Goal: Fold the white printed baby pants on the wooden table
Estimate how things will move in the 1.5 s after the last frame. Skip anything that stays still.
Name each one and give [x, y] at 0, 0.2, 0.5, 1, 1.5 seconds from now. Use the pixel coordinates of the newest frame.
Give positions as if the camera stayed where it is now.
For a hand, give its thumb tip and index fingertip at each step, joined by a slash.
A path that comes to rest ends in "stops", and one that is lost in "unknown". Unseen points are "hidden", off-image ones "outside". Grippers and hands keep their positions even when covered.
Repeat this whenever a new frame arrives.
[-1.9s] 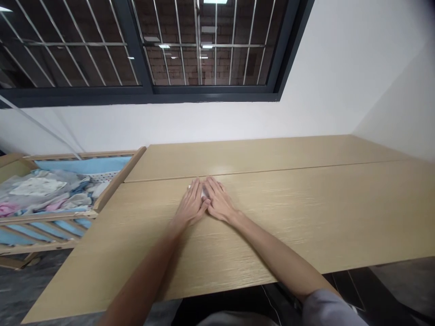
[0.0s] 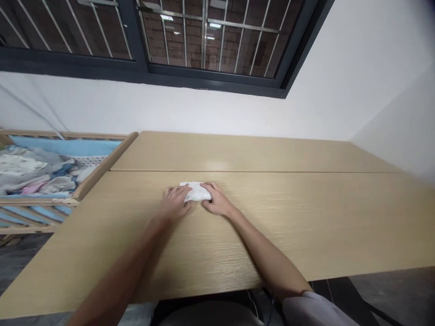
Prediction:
left hand: [188, 201]/[192, 190] [187, 193]/[191, 188] [190, 188]/[184, 183] [206, 206]/[198, 197] [207, 213]/[201, 202]
right hand: [205, 203]/[199, 186] [204, 193]/[203, 181] [196, 175]/[201, 164] [192, 189]/[182, 180] [195, 188]/[185, 181]

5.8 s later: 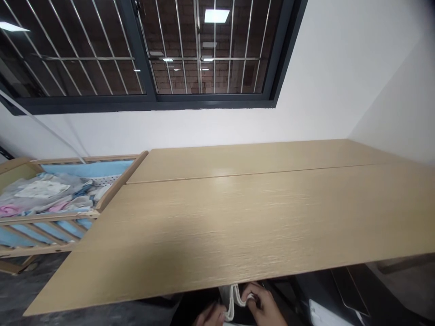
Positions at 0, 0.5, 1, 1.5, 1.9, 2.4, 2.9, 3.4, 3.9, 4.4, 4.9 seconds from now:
white printed baby pants: [232, 301] [240, 315] [209, 227] [208, 211] [205, 208] [205, 210] [206, 211] [198, 215] [185, 225] [181, 223] [181, 223]
right hand: [247, 303]/[243, 306] [295, 310]/[288, 317] [238, 185]/[233, 182] [224, 175]/[220, 173] [221, 177]/[219, 176] unknown

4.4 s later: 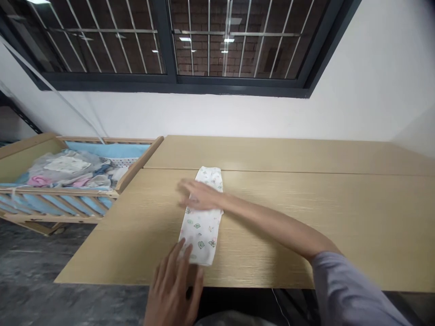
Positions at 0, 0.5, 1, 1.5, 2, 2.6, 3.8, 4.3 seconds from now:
white printed baby pants: [203, 217] [203, 217] [203, 217] [203, 217] [217, 230] [209, 194] stops
left hand: [195, 271]/[191, 249] [201, 282]/[205, 256] [200, 280]/[206, 256] [190, 270]/[197, 257] unknown
right hand: [182, 200]/[179, 186] [194, 218]/[183, 205] [202, 176]/[197, 167] [218, 272]/[208, 258] [241, 298]/[225, 290] [219, 170]/[215, 171] [199, 195]/[190, 185] [200, 194]/[191, 184]

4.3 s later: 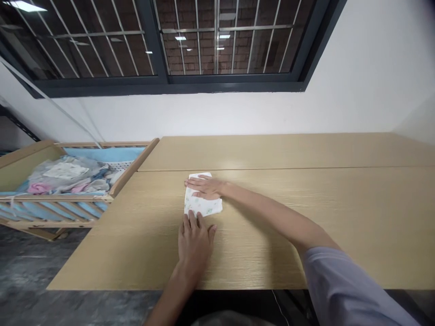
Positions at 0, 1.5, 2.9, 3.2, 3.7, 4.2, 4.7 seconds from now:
white printed baby pants: [203, 197] [210, 196] [213, 192] [210, 193] [213, 191] [215, 194] [212, 196]
left hand: [211, 228]/[199, 214] [195, 188]/[196, 189] [210, 193]/[203, 181] [208, 205]/[205, 188] [204, 191]/[207, 187] [208, 194]/[203, 192] [224, 216]/[209, 202]
right hand: [193, 196]/[185, 186] [222, 185]/[220, 188] [214, 203]/[217, 183] [220, 204]/[215, 188] [220, 194]/[219, 189] [213, 184]/[217, 174] [207, 203]/[195, 189]

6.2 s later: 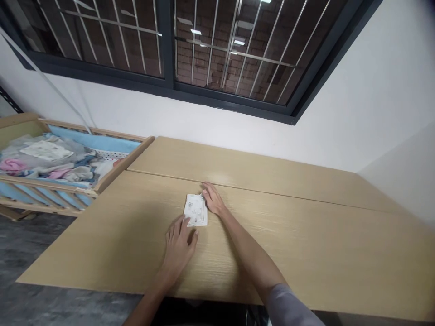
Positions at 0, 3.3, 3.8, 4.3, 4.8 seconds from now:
white printed baby pants: [196, 210] [191, 296] [194, 297] [200, 315] [201, 261]
right hand: [204, 191]/[201, 184] [187, 296]/[191, 283] [205, 294]/[203, 282] [234, 322]/[227, 308] [257, 230]/[250, 214]

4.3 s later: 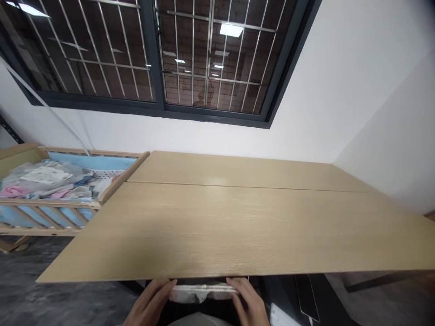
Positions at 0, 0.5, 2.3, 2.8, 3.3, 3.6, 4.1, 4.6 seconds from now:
white printed baby pants: [202, 292] [196, 233] [199, 215] [199, 211] [196, 213] [185, 220] [181, 225] [181, 224]
left hand: [166, 303]/[173, 286] [168, 194]/[170, 190] [247, 258]/[231, 257] [237, 255]/[233, 258] [214, 246]/[212, 259] [178, 249]/[175, 264] [156, 254]/[157, 265] [157, 253]/[154, 267]
right hand: [232, 294]/[225, 284] [238, 206]/[233, 196] [217, 184]/[219, 187] unknown

